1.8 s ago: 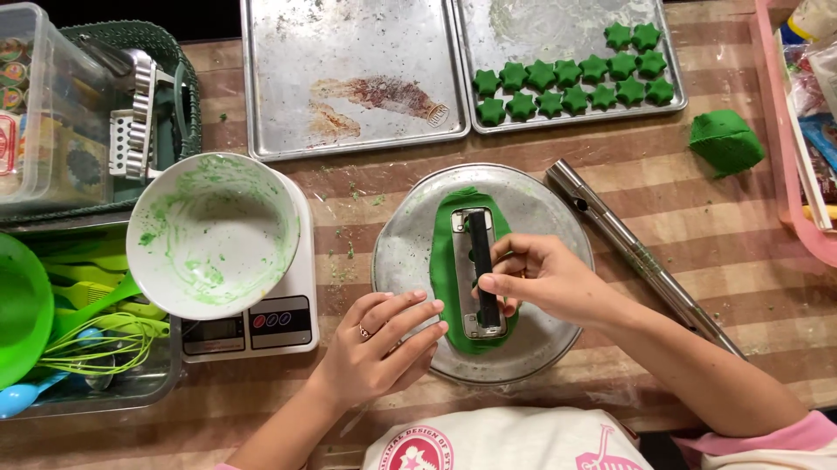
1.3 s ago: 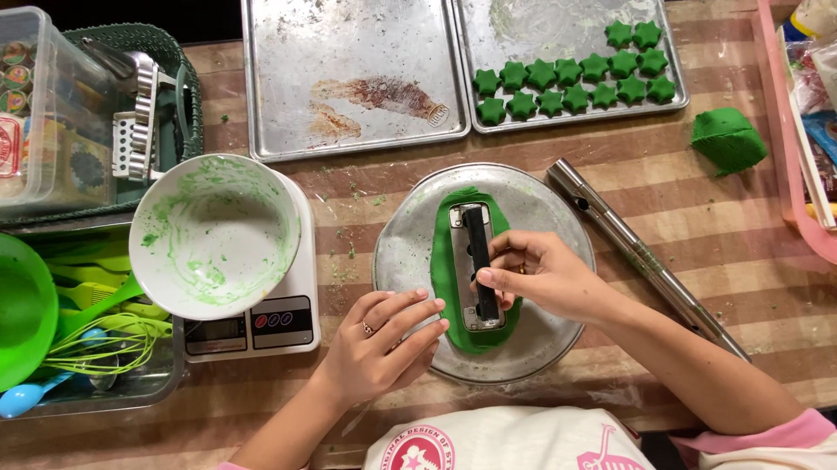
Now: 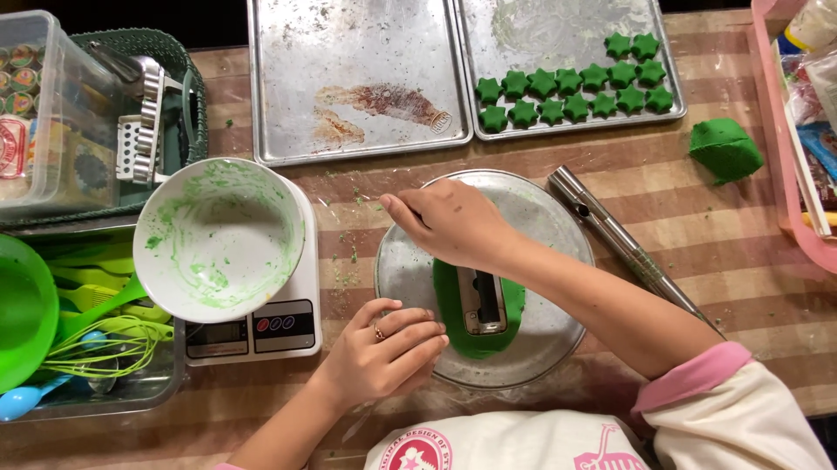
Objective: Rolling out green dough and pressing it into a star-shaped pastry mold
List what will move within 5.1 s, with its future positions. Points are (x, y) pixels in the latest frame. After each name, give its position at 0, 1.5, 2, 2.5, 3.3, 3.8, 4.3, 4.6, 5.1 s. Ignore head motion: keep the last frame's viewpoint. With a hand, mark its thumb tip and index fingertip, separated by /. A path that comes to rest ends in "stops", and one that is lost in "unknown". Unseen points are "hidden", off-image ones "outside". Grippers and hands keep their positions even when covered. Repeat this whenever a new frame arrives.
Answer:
metal pastry mold with black handle: (480, 290) (486, 305) (478, 241) (475, 245) (487, 314) (482, 299) stops
left hand: (438, 350)/(441, 340) (442, 348)/(447, 338) (427, 380)/(430, 367) (430, 373)/(431, 362) (430, 375)/(428, 365) (434, 366)/(433, 362) (436, 365)/(435, 360) (437, 361)/(434, 358) (441, 354)/(437, 353)
right hand: (387, 203)/(428, 225) (392, 215)/(422, 230) (386, 288)/(421, 291) (385, 297)/(419, 304) (402, 273)/(446, 289) (388, 230)/(426, 242) (391, 223)/(426, 238) (391, 218)/(428, 233) (391, 225)/(429, 237)

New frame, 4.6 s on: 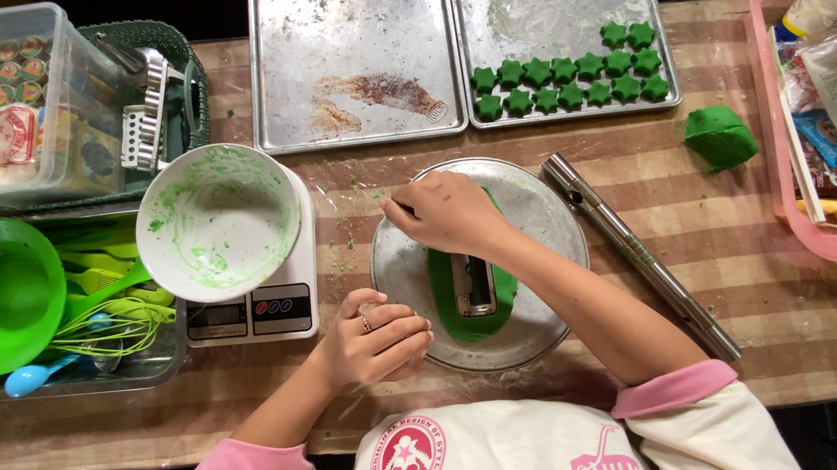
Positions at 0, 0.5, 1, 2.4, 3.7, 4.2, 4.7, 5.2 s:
metal pastry mold with black handle: (472, 279) (472, 280) (474, 281) (474, 212) (471, 270) (475, 255) (468, 220) (470, 221)
rolled green dough: (447, 279) (447, 279) (447, 279) (447, 279) (447, 279) (447, 279) (502, 226) (506, 229)
left hand: (428, 340)/(426, 337) (432, 332)/(428, 332) (434, 317)/(431, 310) (422, 313)/(413, 307) (427, 306)/(424, 301) (453, 330)/(450, 328) (539, 314)/(527, 273) (526, 305)/(520, 282)
right hand: (386, 202)/(423, 218) (387, 210)/(424, 223) (392, 216)/(421, 228) (391, 290)/(424, 294) (376, 178)/(407, 207) (469, 184)/(463, 177) (464, 190)/(467, 177) (461, 190)/(471, 184)

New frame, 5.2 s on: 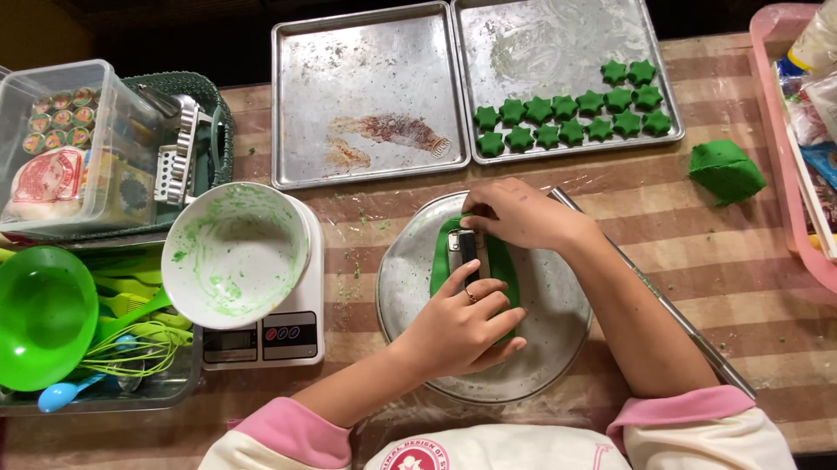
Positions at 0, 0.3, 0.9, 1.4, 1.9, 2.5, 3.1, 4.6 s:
right hand: (461, 223)/(472, 216) (463, 221)/(474, 215) (466, 226)/(481, 221) (466, 216)/(482, 212) (474, 216)/(481, 205) (475, 213)/(474, 203) (468, 216)/(468, 208) (499, 275)/(517, 256)

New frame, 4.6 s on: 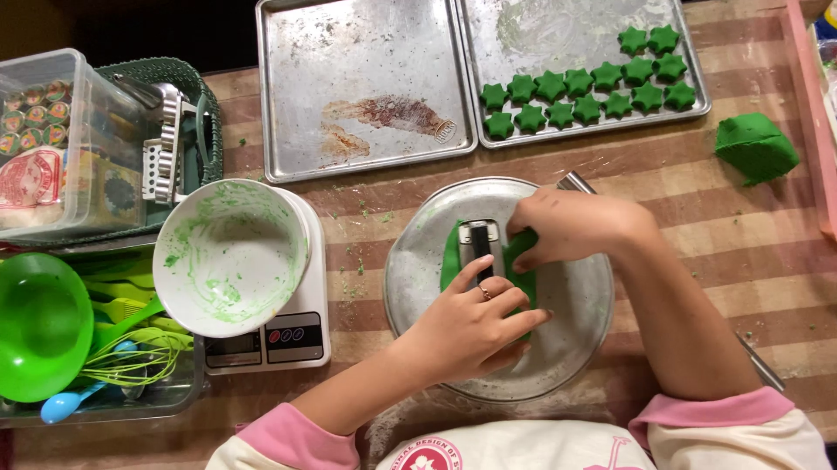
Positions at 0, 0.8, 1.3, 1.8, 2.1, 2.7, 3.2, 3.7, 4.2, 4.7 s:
metal pastry mold with black handle: (481, 251) (472, 284) (463, 291) stops
rolled green dough: (519, 264) (495, 285) (486, 275) (487, 277) (496, 278) (494, 287) (495, 287) (495, 286) (495, 287) (505, 275)
round metal plate: (498, 289) (478, 277) (465, 271) stops
left hand: (527, 337)/(534, 316) (478, 285)/(511, 233) (457, 280)/(486, 210) (455, 280)/(487, 217) (455, 281)/(488, 215) (456, 280)/(482, 228) (456, 282)/(485, 237) stops
right hand: (512, 269)/(530, 248) (478, 256)/(495, 234) (493, 261)/(499, 244) (474, 276)/(498, 249) (498, 276)/(510, 250) (477, 269)/(482, 240) (476, 260)/(482, 248) (473, 261)/(483, 251) (473, 264)/(483, 251) (489, 242)/(490, 219)

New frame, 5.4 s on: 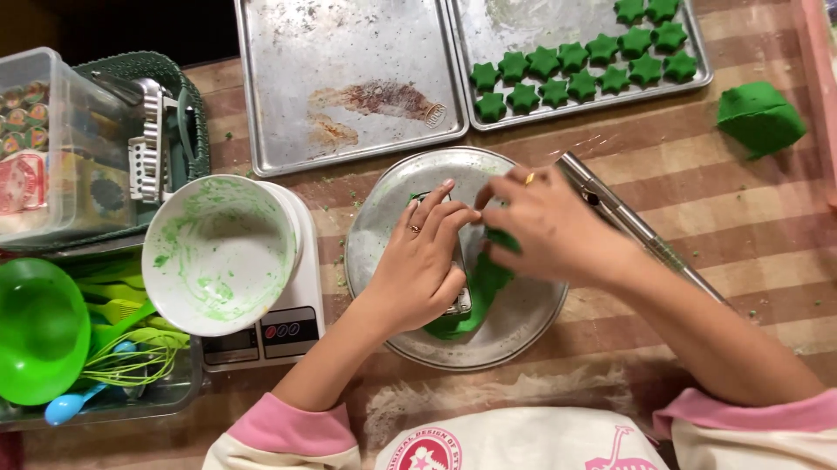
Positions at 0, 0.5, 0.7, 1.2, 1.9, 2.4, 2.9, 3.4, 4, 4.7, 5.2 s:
rolled green dough: (492, 270) (511, 280) (500, 285) (497, 278) (497, 279) (497, 298) (504, 302) (506, 307) (515, 303) (506, 312) (503, 312)
right hand: (490, 255)/(493, 230) (483, 283)/(501, 275) (473, 291)/(476, 265) (473, 279)/(474, 267) (476, 278)/(474, 266) (470, 332)/(485, 292) (477, 328)/(489, 301) (484, 329)/(493, 311) (490, 321)/(497, 305) (479, 330)/(487, 312) (480, 338)/(487, 306)

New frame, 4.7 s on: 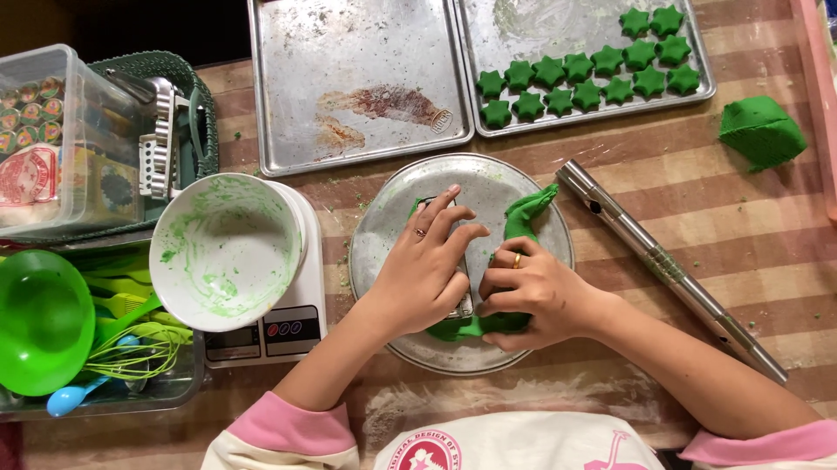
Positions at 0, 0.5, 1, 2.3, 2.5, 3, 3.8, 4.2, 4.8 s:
rolled green dough: (506, 316) (504, 315) (511, 315) (522, 245) (523, 245) (510, 253) (508, 251) (505, 254) (506, 277)
right hand: (480, 333)/(487, 316) (480, 341)/(488, 310) (488, 334)/(492, 319) (539, 219)/(537, 200) (534, 208)/(521, 190) (481, 279)/(482, 214) (485, 261)/(493, 224) (485, 267)/(483, 217) (481, 288)/(490, 271)

